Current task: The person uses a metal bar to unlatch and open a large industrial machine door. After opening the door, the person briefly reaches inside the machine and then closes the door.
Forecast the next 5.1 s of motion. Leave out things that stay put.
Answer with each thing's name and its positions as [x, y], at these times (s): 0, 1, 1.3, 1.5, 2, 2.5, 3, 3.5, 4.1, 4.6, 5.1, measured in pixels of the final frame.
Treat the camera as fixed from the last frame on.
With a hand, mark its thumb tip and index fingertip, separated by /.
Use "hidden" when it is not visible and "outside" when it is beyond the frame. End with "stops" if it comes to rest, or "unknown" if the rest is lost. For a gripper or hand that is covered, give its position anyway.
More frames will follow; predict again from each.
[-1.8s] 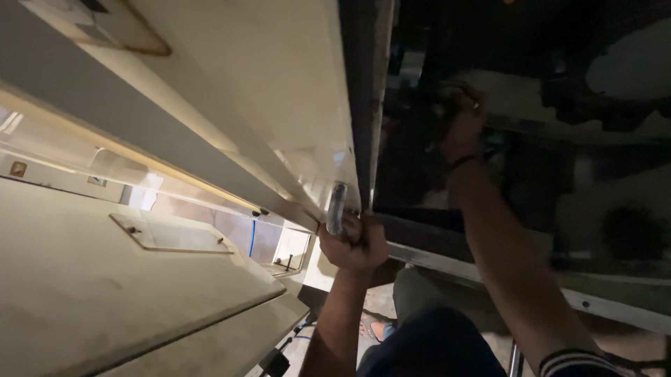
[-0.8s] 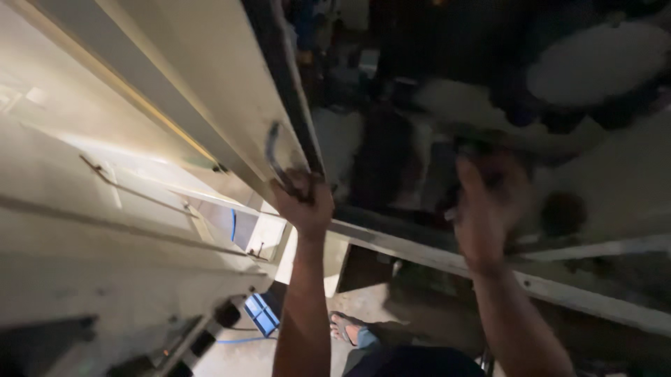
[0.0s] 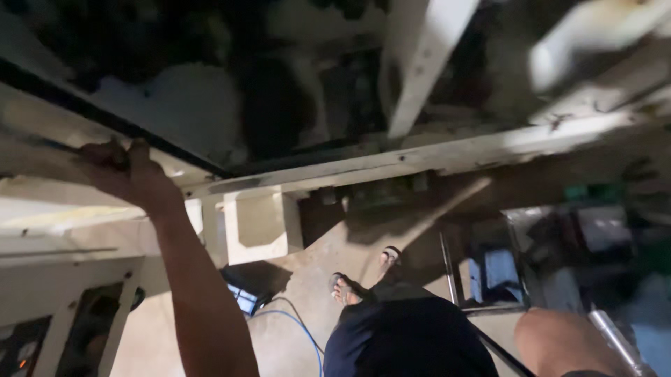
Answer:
cream sliding machine door with long handle: [68, 141] [225, 254] [247, 225] [235, 148] stops
machined steel rod: [616, 343] outside [607, 363] [595, 364] [571, 342] outside [586, 275] [568, 175] [651, 139] [654, 139] outside
machined steel rod: hidden hidden hidden hidden hidden outside [563, 99] [482, 133] outside outside outside
dark steel rod blank: hidden hidden hidden hidden hidden hidden hidden [545, 150] outside outside outside
left hand: [140, 139]/[103, 143] [253, 226]/[214, 229] [292, 213]/[224, 220] [347, 193]/[297, 191] [569, 27]/[567, 24] outside [582, 106]/[580, 110] [522, 140]/[517, 128] outside outside outside
right hand: [558, 326]/[580, 339] outside [581, 350]/[602, 355] [583, 347]/[607, 353] [575, 328]/[584, 326] [606, 360]/[616, 364] [553, 254]/[563, 238] [548, 166]/[574, 148] [645, 115]/outside [649, 115]/outside outside

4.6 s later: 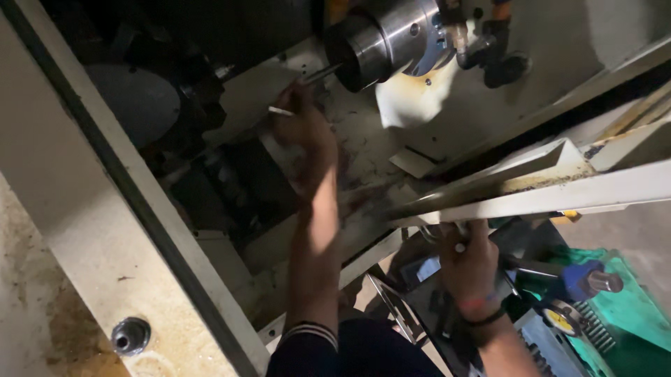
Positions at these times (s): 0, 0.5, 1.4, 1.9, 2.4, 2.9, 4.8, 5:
cream sliding machine door with latch: [566, 194] [566, 194] [566, 194] [566, 194] [566, 194] [566, 194] hidden [361, 247]
machined steel rod: [459, 247] [473, 240] [488, 231] [487, 202] [480, 206] [472, 206] hidden hidden
machined steel rod: [285, 113] [294, 110] [298, 114] [296, 107] [295, 100] [293, 92] hidden hidden
left hand: [299, 86]/[295, 90] [310, 83]/[308, 82] [314, 93]/[301, 93] [314, 98]/[299, 98] unknown
right hand: [447, 226]/[461, 209] [459, 217]/[472, 204] [474, 213]/[487, 198] [473, 184]/[495, 167] [469, 194]/[487, 180] [461, 196]/[479, 176] unknown

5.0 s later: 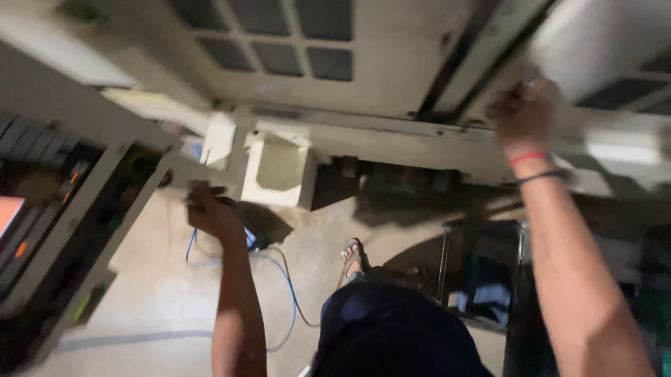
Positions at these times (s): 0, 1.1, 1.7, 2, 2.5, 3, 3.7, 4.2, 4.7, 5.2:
cream sliding machine door with long handle: [304, 47] outside [329, 61] stops
cream sliding machine door with latch: [598, 68] [643, 5] [583, 65] [562, 88] stops
machined steel rod: hidden [485, 84] hidden hidden hidden [393, 223] [434, 232] [432, 236] [431, 242] [384, 252]
small flat metal gauge: hidden hidden hidden [556, 263] [532, 278] [506, 294] [429, 218] [426, 215] [427, 210] [436, 207]
left hand: [197, 185]/[211, 185] [486, 87]/[487, 26] [427, 127]/[434, 93] [341, 250]/[337, 248] [325, 255]/[321, 257] [390, 229]/[391, 217] [414, 236]/[413, 229] [409, 242]/[411, 235] [408, 241]/[407, 238] [418, 243]/[399, 247]
right hand: [516, 87]/[513, 95] [470, 90]/[484, 87] [453, 137]/[466, 114] [455, 252]/[455, 242] [501, 279]/[525, 281] [495, 296]/[505, 301] [429, 238]/[420, 225] [429, 233]/[419, 224] [428, 229]/[417, 224] [438, 225]/[429, 225]

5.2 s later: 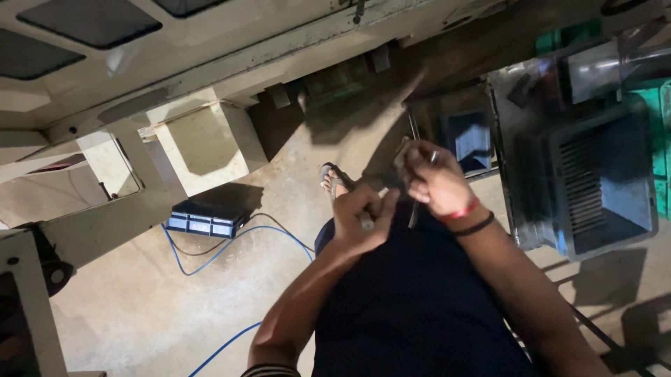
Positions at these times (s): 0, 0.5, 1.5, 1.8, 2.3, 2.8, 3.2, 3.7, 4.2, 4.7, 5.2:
machined steel rod: [415, 212] [420, 179] [409, 187] [405, 189] [411, 193] [394, 210] [388, 224] [330, 191] [334, 189] [347, 177] [449, 175]
machined steel rod: [365, 219] [401, 190] [386, 204] [386, 215] [378, 205] [370, 217] [365, 232] [312, 199] [317, 198] [332, 189] [419, 186]
small flat metal gauge: [405, 159] [409, 159] [388, 178] [385, 177] [388, 181] [379, 204] [380, 206] [498, 131] [500, 116] hidden hidden
left hand: [398, 191]/[378, 205] [413, 197]/[399, 188] [383, 205]/[376, 197] [374, 206]/[375, 202] [380, 209]/[375, 210] [397, 230]/[382, 213] [398, 236]/[389, 226] [351, 182]/[328, 202] [352, 186]/[331, 207] [361, 185]/[342, 202] [437, 195]/[430, 179]
right hand: [412, 154]/[401, 158] [434, 142]/[420, 143] [405, 164]/[395, 177] [401, 167]/[391, 179] [398, 175]/[389, 183] [384, 190]/[378, 193] [387, 197]/[381, 204] [484, 155]/[490, 147] [482, 146]/[481, 148] [479, 137]/[488, 122] [458, 171]/[450, 156]

